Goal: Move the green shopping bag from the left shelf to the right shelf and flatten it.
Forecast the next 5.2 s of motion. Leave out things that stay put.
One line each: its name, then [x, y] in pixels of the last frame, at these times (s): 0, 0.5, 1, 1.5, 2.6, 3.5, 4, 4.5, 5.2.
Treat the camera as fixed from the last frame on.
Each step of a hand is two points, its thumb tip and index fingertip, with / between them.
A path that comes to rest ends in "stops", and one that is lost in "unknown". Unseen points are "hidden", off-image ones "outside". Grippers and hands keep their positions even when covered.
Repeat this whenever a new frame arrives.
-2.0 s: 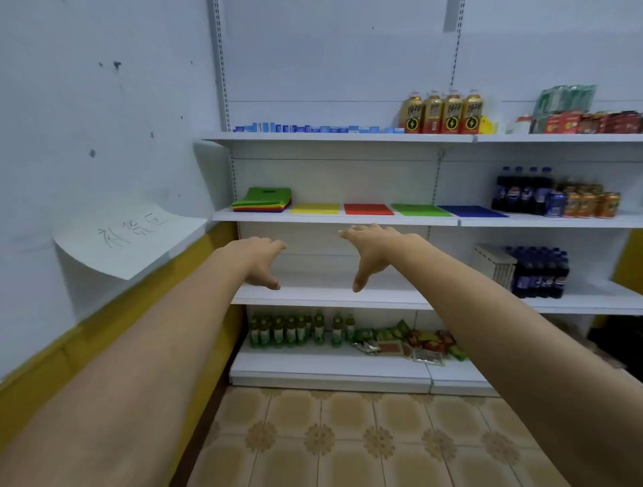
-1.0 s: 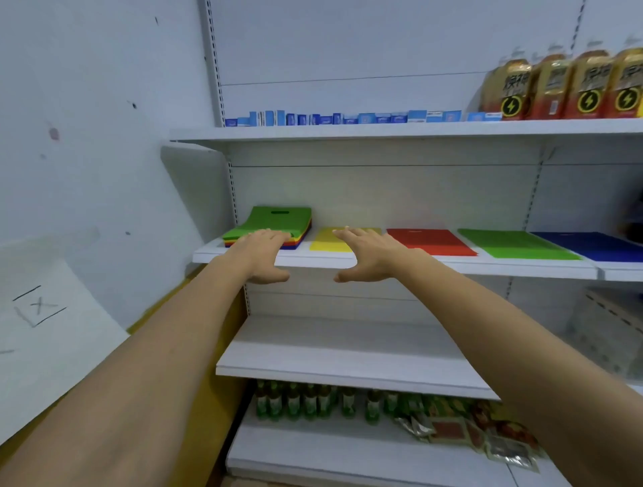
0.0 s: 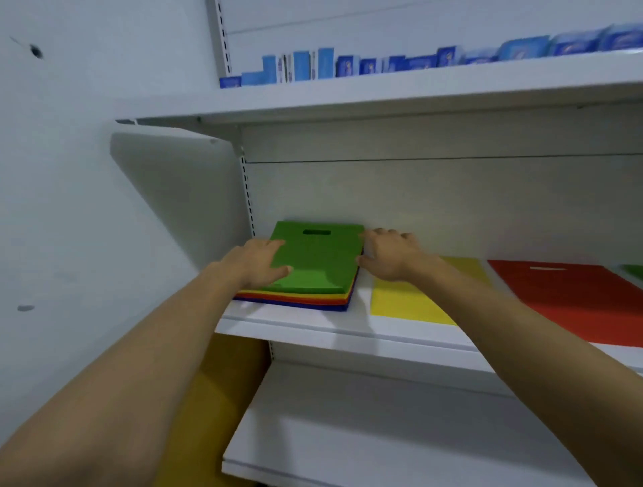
green shopping bag: [309, 258] [306, 267] [309, 272] [309, 268] [373, 233] outside outside outside outside
left hand: [294, 269]/[282, 239] [274, 250]/[268, 246] [278, 256]/[271, 255] [279, 256]/[271, 251] [323, 197]/[324, 196] outside outside outside outside
right hand: [356, 257]/[364, 237] [328, 257]/[341, 246] [331, 262]/[359, 253] [349, 257]/[352, 261] [439, 219]/[432, 223] outside outside outside outside

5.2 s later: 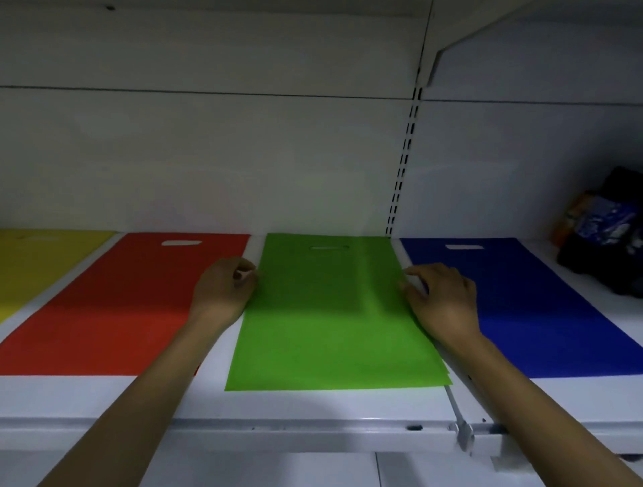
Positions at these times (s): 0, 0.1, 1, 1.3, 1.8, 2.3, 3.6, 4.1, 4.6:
green shopping bag: [333, 306] [332, 305] [333, 300] [334, 299] [203, 313] stops
left hand: [254, 272]/[253, 272] [258, 275]/[258, 280] [266, 282]/[263, 274] [267, 276]/[264, 270] [138, 243]/[129, 215] outside outside outside outside
right hand: [403, 280]/[406, 274] [398, 282]/[398, 286] [391, 291]/[398, 284] [391, 285]/[397, 282] [256, 233]/[254, 201] outside outside outside outside

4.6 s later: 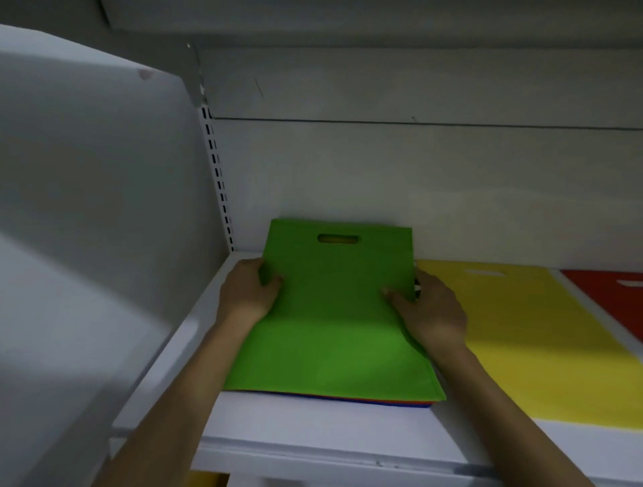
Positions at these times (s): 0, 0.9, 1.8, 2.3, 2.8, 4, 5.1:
green shopping bag: [336, 304] [333, 295] outside outside outside outside outside
left hand: [278, 271]/[275, 268] [248, 254]/[250, 253] outside outside outside outside outside
right hand: [384, 287]/[401, 272] [402, 272]/[404, 283] outside unknown

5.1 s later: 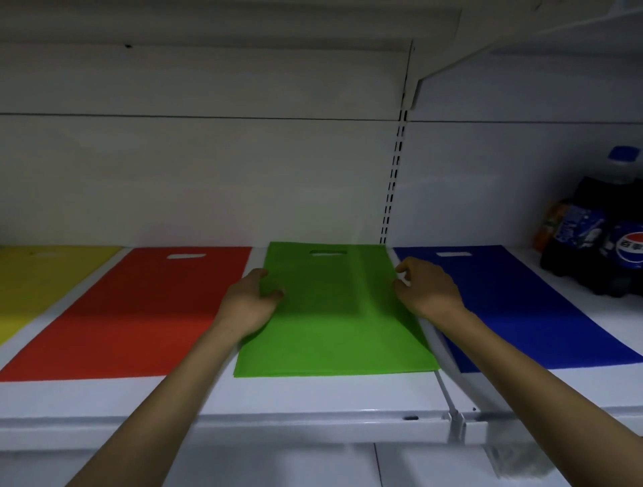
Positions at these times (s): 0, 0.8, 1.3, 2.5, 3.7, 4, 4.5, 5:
green shopping bag: [333, 304] [300, 301] stops
left hand: [282, 289]/[267, 267] outside unknown
right hand: [395, 276]/[397, 265] outside outside outside outside outside outside outside

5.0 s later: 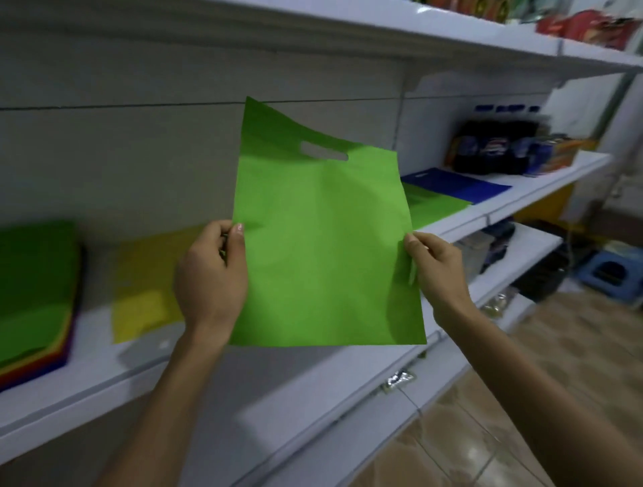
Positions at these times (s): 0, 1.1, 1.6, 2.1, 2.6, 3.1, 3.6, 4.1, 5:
green shopping bag: [323, 236] [415, 176] [397, 202] [388, 220] [385, 219] [394, 211] [387, 205] stops
left hand: [239, 225]/[242, 233] [386, 148]/[387, 159] [380, 182]/[381, 188] [381, 182]/[359, 193] [381, 179]/[376, 186] [447, 212]/[406, 205] [436, 187]/[392, 185] [386, 177]/[338, 153] unknown
right hand: [411, 237]/[401, 239] [473, 146]/[468, 154] [440, 169]/[441, 176] [440, 173]/[435, 176] [438, 170]/[428, 174] [459, 216]/[434, 199] [450, 185]/[427, 174] [390, 174]/[366, 143] outside

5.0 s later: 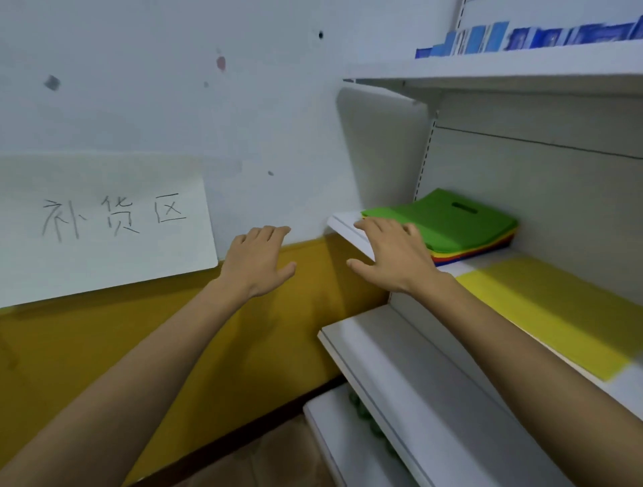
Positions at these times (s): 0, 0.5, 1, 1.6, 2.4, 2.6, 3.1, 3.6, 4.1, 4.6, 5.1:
green shopping bag: [447, 221] [447, 221] [447, 221] [438, 231] [451, 214] [466, 224] [627, 350] outside hidden hidden hidden
left hand: [297, 259]/[289, 223] [365, 201]/[364, 178] [406, 207]/[407, 204] [422, 214]/[426, 213] [432, 189]/[436, 184] [451, 190]/[458, 185] [601, 254]/[608, 244] outside outside outside outside
right hand: [348, 256]/[355, 221] [415, 194]/[429, 169] [463, 227]/[485, 224] [468, 236]/[494, 231] [505, 206]/[500, 214] [537, 221]/[522, 226] outside unknown

